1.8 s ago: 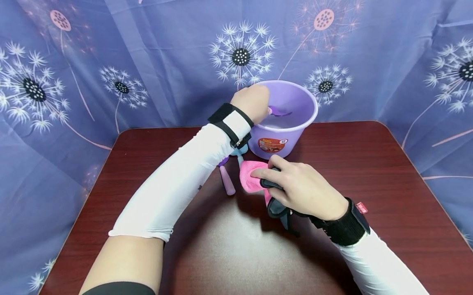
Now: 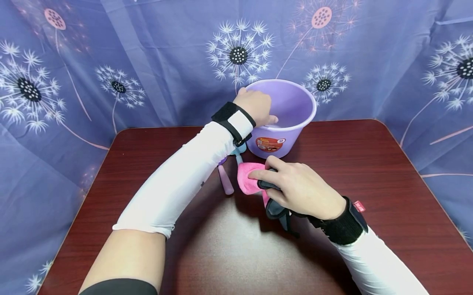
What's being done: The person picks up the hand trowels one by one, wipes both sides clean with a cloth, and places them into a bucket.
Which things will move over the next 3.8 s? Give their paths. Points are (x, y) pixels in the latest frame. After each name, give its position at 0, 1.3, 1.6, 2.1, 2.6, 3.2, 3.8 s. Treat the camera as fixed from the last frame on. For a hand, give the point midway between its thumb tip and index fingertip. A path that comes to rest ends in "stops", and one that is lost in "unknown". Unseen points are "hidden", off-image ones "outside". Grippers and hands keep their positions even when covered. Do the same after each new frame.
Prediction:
pointed purple trowel with pink handle: (222, 168) (222, 168) (222, 168) (222, 168) (216, 163) (211, 164) (199, 152)
left hand: (272, 117) (231, 108) (219, 128) (223, 160) (228, 177) (221, 180) (205, 167)

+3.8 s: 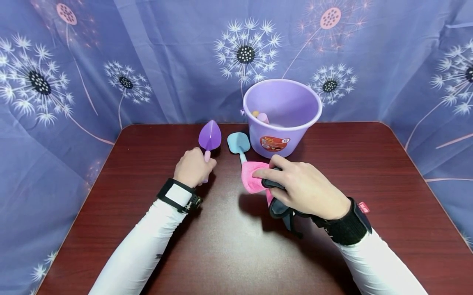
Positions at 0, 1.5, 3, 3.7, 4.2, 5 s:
pointed purple trowel with pink handle: (208, 147) (242, 129) (251, 146) (246, 141) (251, 146) (248, 146)
pink and dark gray cloth: (263, 183) (269, 160) (282, 148) (292, 142) (279, 148) (268, 159)
left hand: (209, 165) (226, 149) (236, 160) (231, 157) (238, 162) (237, 159)
right hand: (267, 183) (276, 160) (287, 146) (299, 139) (281, 148) (274, 160)

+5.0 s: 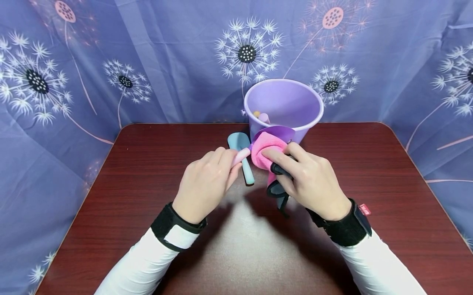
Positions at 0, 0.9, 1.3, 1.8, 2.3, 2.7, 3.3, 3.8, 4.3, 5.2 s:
pink and dark gray cloth: (271, 160) (293, 142) (291, 143) (277, 153) (268, 162) (267, 165) (280, 153) (292, 145) (292, 143) (272, 161)
right hand: (276, 160) (298, 141) (295, 142) (280, 154) (272, 163) (270, 167) (283, 153) (298, 143) (297, 142) (277, 162)

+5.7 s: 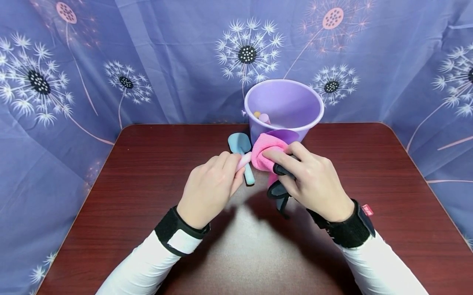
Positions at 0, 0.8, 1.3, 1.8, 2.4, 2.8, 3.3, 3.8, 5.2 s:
pointed purple trowel with pink handle: (253, 154) (253, 144) (252, 141) (254, 144) (251, 142) (243, 136) (232, 128) (235, 129) (247, 162)
pink and dark gray cloth: (271, 161) (290, 145) (295, 141) (284, 148) (268, 165) (275, 161) (281, 156) (281, 157) (273, 157)
left hand: (242, 165) (236, 160) (236, 160) (235, 163) (232, 160) (224, 153) (214, 145) (216, 147) (225, 169)
right hand: (278, 162) (296, 144) (300, 140) (287, 148) (273, 166) (283, 162) (289, 155) (289, 156) (279, 157)

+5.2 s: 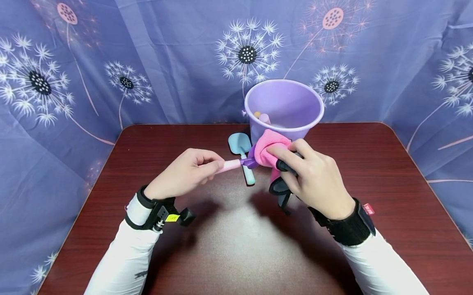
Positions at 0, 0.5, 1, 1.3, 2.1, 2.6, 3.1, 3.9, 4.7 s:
pointed purple trowel with pink handle: (248, 161) (244, 158) (245, 155) (248, 154) (246, 155) (246, 153) (245, 153) (248, 150) (248, 150)
pink and dark gray cloth: (273, 157) (287, 148) (288, 148) (282, 152) (269, 165) (283, 152) (292, 144) (285, 149) (269, 164)
right hand: (279, 157) (294, 147) (295, 147) (286, 153) (276, 168) (286, 153) (298, 143) (288, 150) (275, 167)

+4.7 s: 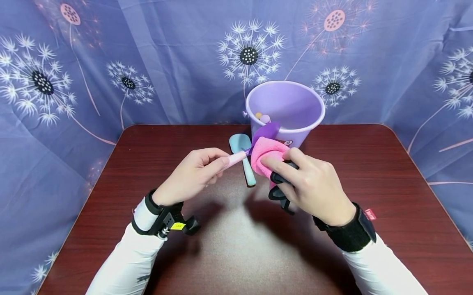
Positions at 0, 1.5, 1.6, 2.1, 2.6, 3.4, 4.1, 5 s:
pink and dark gray cloth: (271, 165) (291, 150) (292, 149) (295, 145) (280, 157) (268, 170) (275, 162) (289, 150)
right hand: (277, 168) (295, 148) (297, 147) (301, 145) (283, 158) (273, 174) (280, 162) (293, 149)

